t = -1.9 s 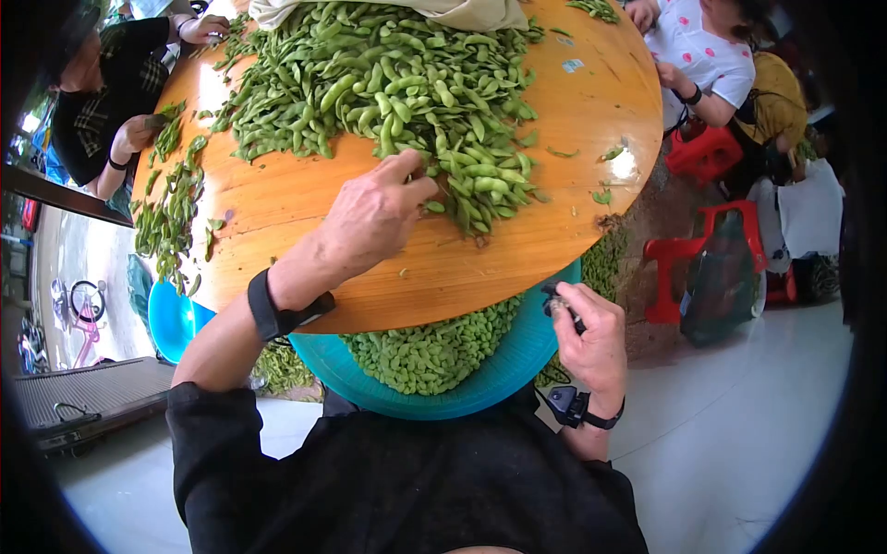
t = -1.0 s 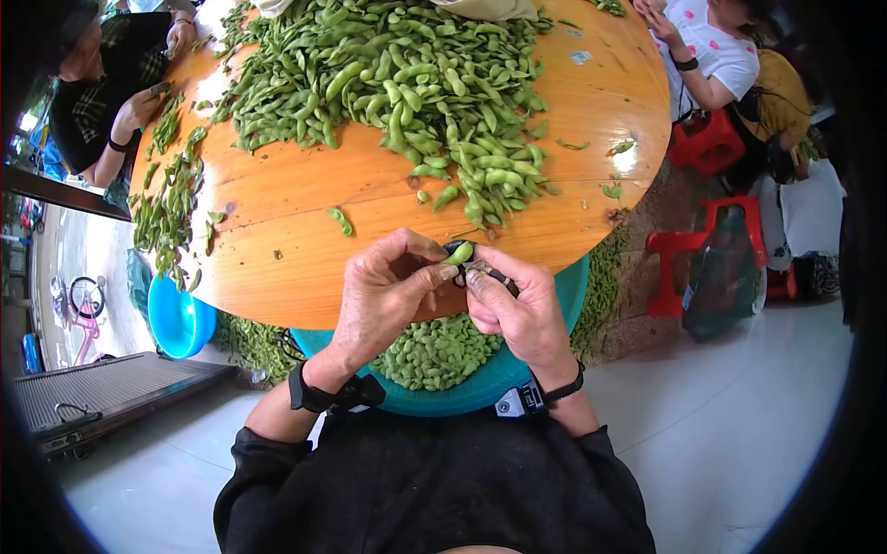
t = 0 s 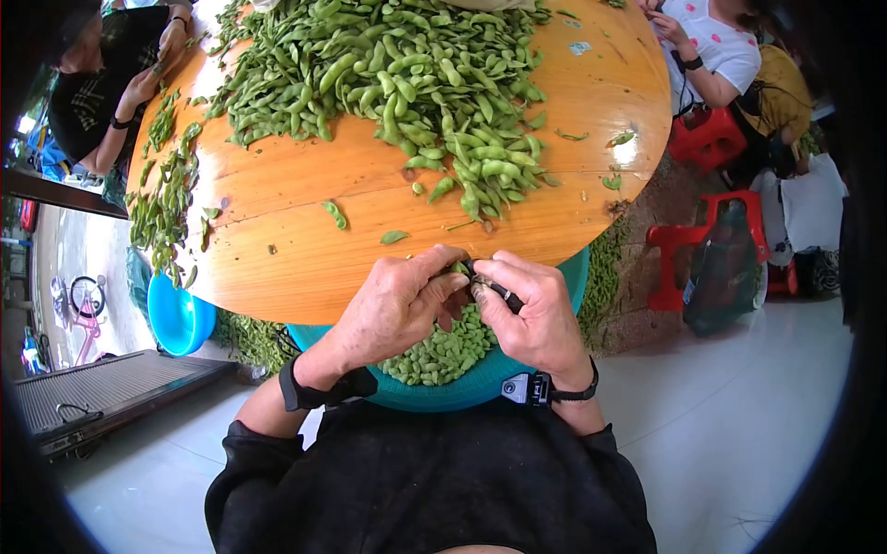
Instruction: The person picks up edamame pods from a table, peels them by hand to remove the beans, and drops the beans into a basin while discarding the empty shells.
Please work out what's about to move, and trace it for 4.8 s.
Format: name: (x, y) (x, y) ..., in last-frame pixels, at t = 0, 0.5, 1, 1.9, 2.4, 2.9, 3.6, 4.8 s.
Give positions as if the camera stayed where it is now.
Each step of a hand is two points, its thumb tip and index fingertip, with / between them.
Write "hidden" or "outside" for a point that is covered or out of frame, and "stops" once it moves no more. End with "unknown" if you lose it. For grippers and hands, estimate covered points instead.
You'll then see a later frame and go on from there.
green edamame pod: (459, 271) (451, 258) (483, 263) hidden hidden hidden hidden hidden
green edamame pod: hidden hidden hidden (474, 242) (462, 275) (466, 285) (457, 279) (570, 287)
small black peeling tool: (495, 287) (473, 278) (514, 268) (517, 264) (498, 276) (496, 291) (494, 281) (600, 296)
left hand: (462, 279)/(461, 268) (447, 264)/(475, 251) (468, 291)/(488, 252) (464, 248)/(458, 238) (456, 281)/(444, 271) (473, 290)/(461, 274) (449, 293)/(475, 261) (492, 308)/(527, 271)
right hand: (481, 293)/(473, 271) (471, 281)/(466, 257) (497, 276)/(484, 263) (503, 274)/(489, 250) (485, 285)/(470, 265) (487, 301)/(479, 276) (492, 285)/(488, 262) (578, 296)/(584, 284)

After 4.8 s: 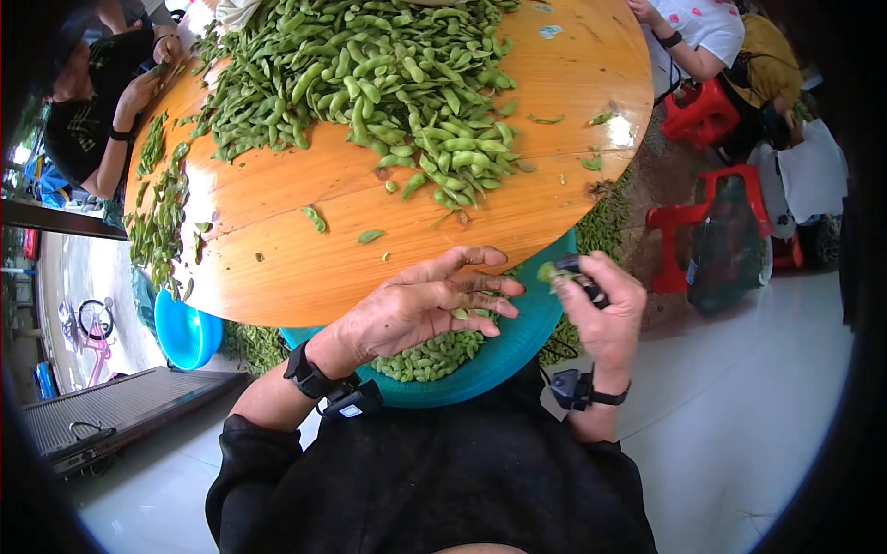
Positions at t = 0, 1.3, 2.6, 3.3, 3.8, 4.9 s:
green edamame pod: (413, 184) (413, 184) (413, 184) (413, 184) (414, 182) (449, 262)
small black peeling tool: (583, 280) (479, 292) (643, 275) (506, 286) (565, 278) (479, 269)
left hand: (467, 299)/(503, 259) (443, 319)/(491, 248) (444, 238)/(498, 248) (432, 240)/(505, 244) (406, 209)/(414, 191) (439, 278)/(435, 266)
right hand: (559, 281)/(565, 268) (474, 304)/(472, 272) (630, 270)/(641, 256) (489, 299)/(506, 265) (552, 277)/(556, 255) (464, 283)/(450, 256)

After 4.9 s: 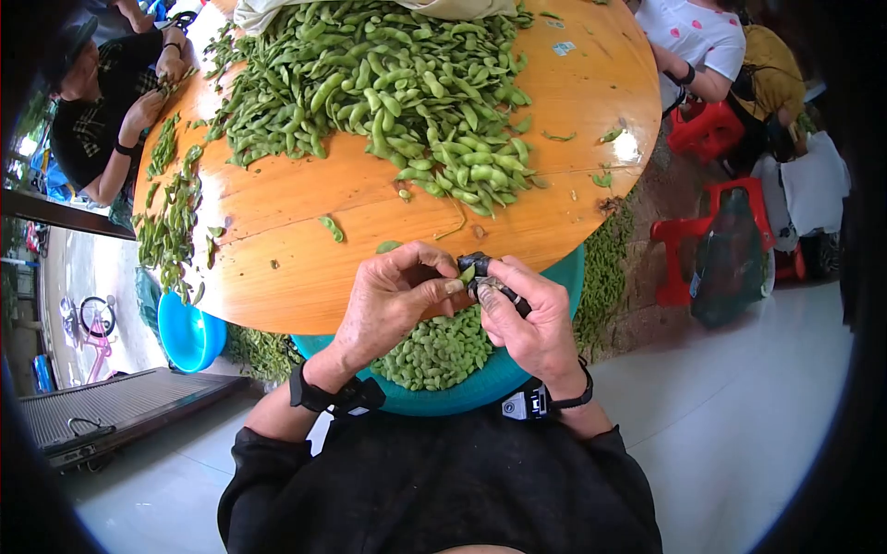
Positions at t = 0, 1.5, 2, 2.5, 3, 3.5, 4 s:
green edamame pod: (466, 274) (455, 288) (460, 283) (487, 298) (653, 257) hidden hidden
green edamame pod: hidden hidden hidden hidden (421, 173) (429, 208) (454, 271)
small black peeling tool: (496, 283) (477, 297) (489, 294) (520, 304) (665, 285) (552, 284) (483, 275)
left hand: (457, 290)/(453, 278) (441, 298)/(445, 262) (451, 292)/(457, 284) (471, 316)/(483, 285) (415, 210)/(426, 189) (415, 216)/(414, 204) (442, 278)/(435, 273)
right hand: (482, 295)/(468, 269) (471, 301)/(466, 280) (475, 299)/(473, 282) (504, 306)/(505, 289) (665, 284)/(672, 268) (545, 289)/(537, 267) (469, 289)/(455, 265)

